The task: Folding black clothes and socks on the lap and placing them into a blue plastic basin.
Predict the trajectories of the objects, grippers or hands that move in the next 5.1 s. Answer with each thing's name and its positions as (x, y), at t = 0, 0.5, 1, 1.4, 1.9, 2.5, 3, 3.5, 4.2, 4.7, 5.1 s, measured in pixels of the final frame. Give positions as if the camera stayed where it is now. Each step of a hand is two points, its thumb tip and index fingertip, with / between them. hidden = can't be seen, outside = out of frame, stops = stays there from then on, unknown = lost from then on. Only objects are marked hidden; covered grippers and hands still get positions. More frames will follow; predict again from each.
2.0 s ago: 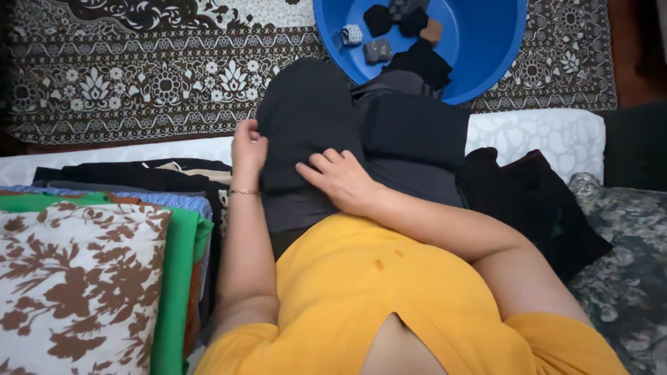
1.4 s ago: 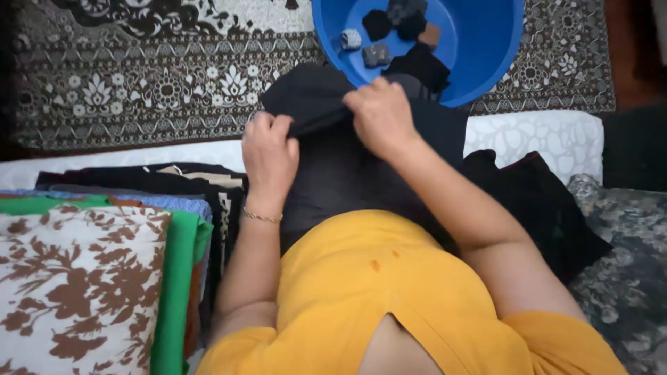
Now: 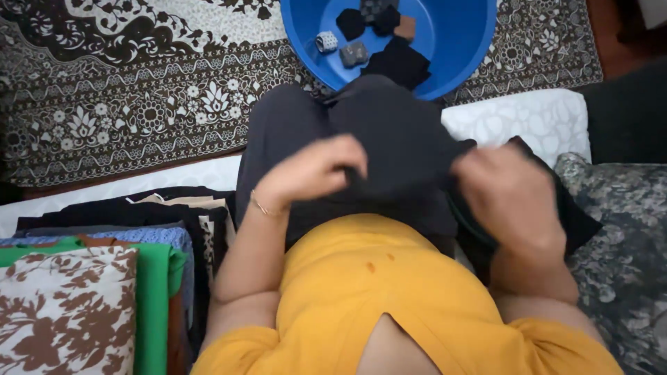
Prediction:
black folded underwear: (401, 146) (393, 118) (383, 99) (383, 99) (384, 101) (388, 85) (396, 114) (394, 114) (389, 118) (389, 116) (350, 120)
left hand: (344, 178)/(360, 172) (351, 139)/(352, 130) (352, 99)/(340, 84) (345, 112)/(321, 94) (342, 137)/(323, 124) (337, 96)/(329, 88) (353, 132)/(344, 118) (352, 142)/(343, 125) (347, 147)/(338, 130) (359, 111)/(352, 106) (317, 125)/(289, 96)
right hand: (463, 174)/(461, 169) (451, 125)/(449, 112) (409, 64)/(415, 55) (422, 113)/(428, 95) (426, 110)/(431, 127) (427, 89)/(423, 74) (435, 135)/(432, 116) (443, 129)/(458, 96) (414, 115)/(439, 90) (421, 116)/(431, 108) (392, 111)/(400, 97)

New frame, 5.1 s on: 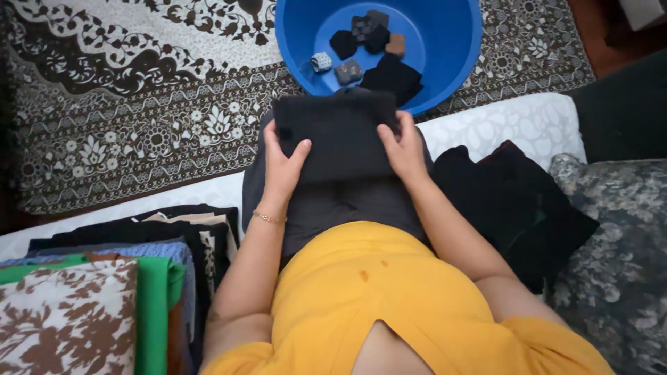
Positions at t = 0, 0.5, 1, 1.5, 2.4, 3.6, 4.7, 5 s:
black boxers with red waistband: (500, 203) (500, 203) (500, 203) (503, 194) (444, 136) (329, 154) (357, 123) (337, 185)
left hand: (308, 144)/(280, 117) (324, 143)/(306, 107) (327, 149)/(297, 114) (324, 149)/(294, 114) (344, 160)/(329, 125) (300, 160)/(297, 139) (343, 128)/(328, 93) (293, 178)/(297, 163)
right hand: (381, 126)/(388, 113) (340, 154)/(346, 113) (372, 171)/(396, 127) (455, 208)/(462, 175) (491, 115)/(461, 105) (318, 212)/(306, 172) (458, 90)/(463, 81) (419, 189)/(414, 183)

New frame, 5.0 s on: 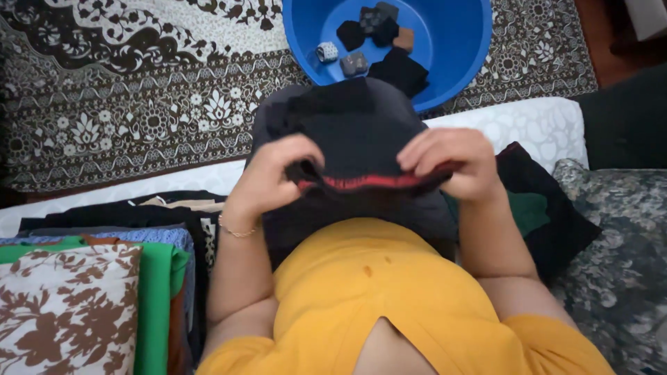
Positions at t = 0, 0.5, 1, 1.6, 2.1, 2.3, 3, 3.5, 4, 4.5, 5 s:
black boxers with red waistband: (365, 156) (396, 192) (339, 135) (343, 146) (375, 133) (377, 132) (328, 115) (318, 142) (321, 143) (332, 149) (340, 128)
left hand: (302, 163)/(307, 147) (323, 207)/(353, 190) (300, 164)/(308, 158) (336, 159)/(339, 137) (336, 177)/(338, 164) (337, 178)/(338, 166) (251, 102)/(298, 99) (273, 116)/(292, 106) (314, 168)/(309, 139) (288, 170)/(272, 167) (311, 160)/(317, 136)
right hand: (429, 178)/(424, 171) (480, 149)/(469, 138) (412, 168)/(394, 156) (366, 128)/(369, 126) (506, 133)/(490, 120) (501, 143)/(491, 135) (308, 184)/(301, 164) (368, 203)/(356, 178) (383, 187)/(368, 163) (414, 182)/(403, 144) (397, 157)/(392, 123)

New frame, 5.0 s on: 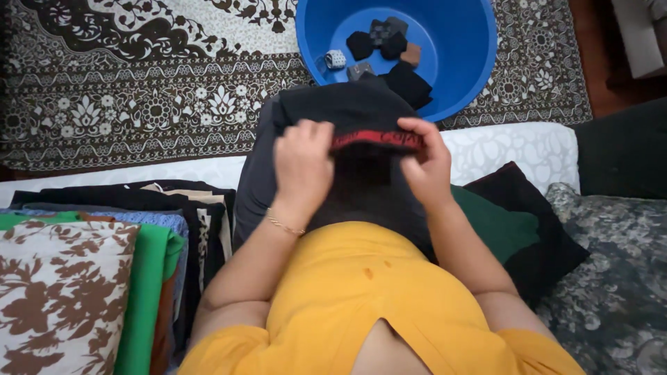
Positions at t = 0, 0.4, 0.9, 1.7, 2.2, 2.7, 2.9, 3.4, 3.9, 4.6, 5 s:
black folded underwear: hidden (337, 133) (337, 133) (337, 133) (337, 133) (337, 133) (337, 133) (337, 133) (340, 116) (180, 76) (181, 85)
black boxers with red waistband: (360, 120) (358, 63) (366, 201) (335, 126) (412, 168) (488, 119) (486, 119) (493, 105) (487, 107) (393, 42) (328, 131)
left hand: (320, 153)/(329, 130) (292, 73)/(289, 50) (315, 196)/(326, 184) (289, 131)/(274, 90) (307, 132)/(299, 139) (346, 139)/(313, 100) (345, 145)/(319, 102) (332, 132)/(314, 87) (361, 176)/(372, 132) (147, 125)/(159, 87) (143, 135)/(154, 87)
right hand: (405, 158)/(403, 124) (409, 94)/(405, 63) (425, 213)/(420, 197) (363, 174)/(349, 145) (463, 146)/(448, 151) (532, 112)/(499, 93) (538, 110)/(504, 83) (538, 106)/(513, 79) (534, 110)/(509, 87) (397, 110)/(388, 99) (368, 167)/(348, 148)

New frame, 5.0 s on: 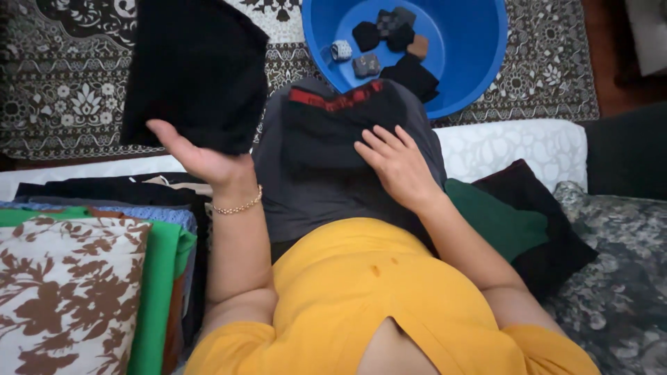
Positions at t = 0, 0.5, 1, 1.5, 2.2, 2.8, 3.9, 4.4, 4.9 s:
black folded underwear: (196, 75) (354, 166) hidden (392, 100) (371, 120) (367, 115) (534, 95) (566, 164) (614, 173)
black boxers with red waistband: (342, 127) (354, 150) (354, 150) (354, 150) hidden hidden hidden hidden hidden
left hand: (150, 125)/(163, 75) (298, 112)/(326, 109) (288, 105)/(311, 95) (298, 112)/(312, 109) (292, 137)/(300, 141) (279, 131)/(287, 132) (319, 141)/(327, 134) (318, 133)/(325, 129) (319, 133)/(303, 118)
right hand: (378, 164)/(359, 144) (402, 166)/(402, 132) (410, 114)/(403, 102) (420, 111)/(422, 87) (373, 187)/(359, 141) (372, 163)/(356, 134) (546, 111)/(542, 100) (533, 188)/(538, 173) (425, 145)/(430, 126)

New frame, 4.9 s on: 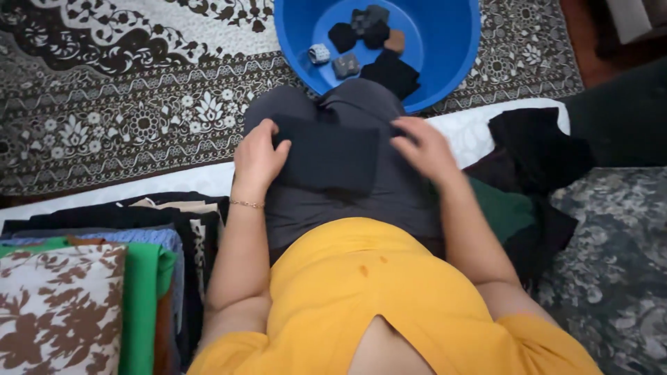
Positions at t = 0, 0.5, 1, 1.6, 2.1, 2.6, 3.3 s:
dark navy garment: (325, 156) (316, 80) (414, 111) (343, 155) (313, 164) (280, 16) (304, 18)
left hand: (288, 145)/(271, 132) (279, 128)/(266, 129) (198, 121)/(194, 123) (282, 133)/(286, 117) (186, 98)/(186, 98) (107, 45)/(107, 44) outside
right hand: (396, 142)/(398, 124) (390, 75)/(396, 74) (514, 40)/(517, 36) (347, 161)/(327, 96) (389, 179)/(369, 157) (443, 17)/outside outside

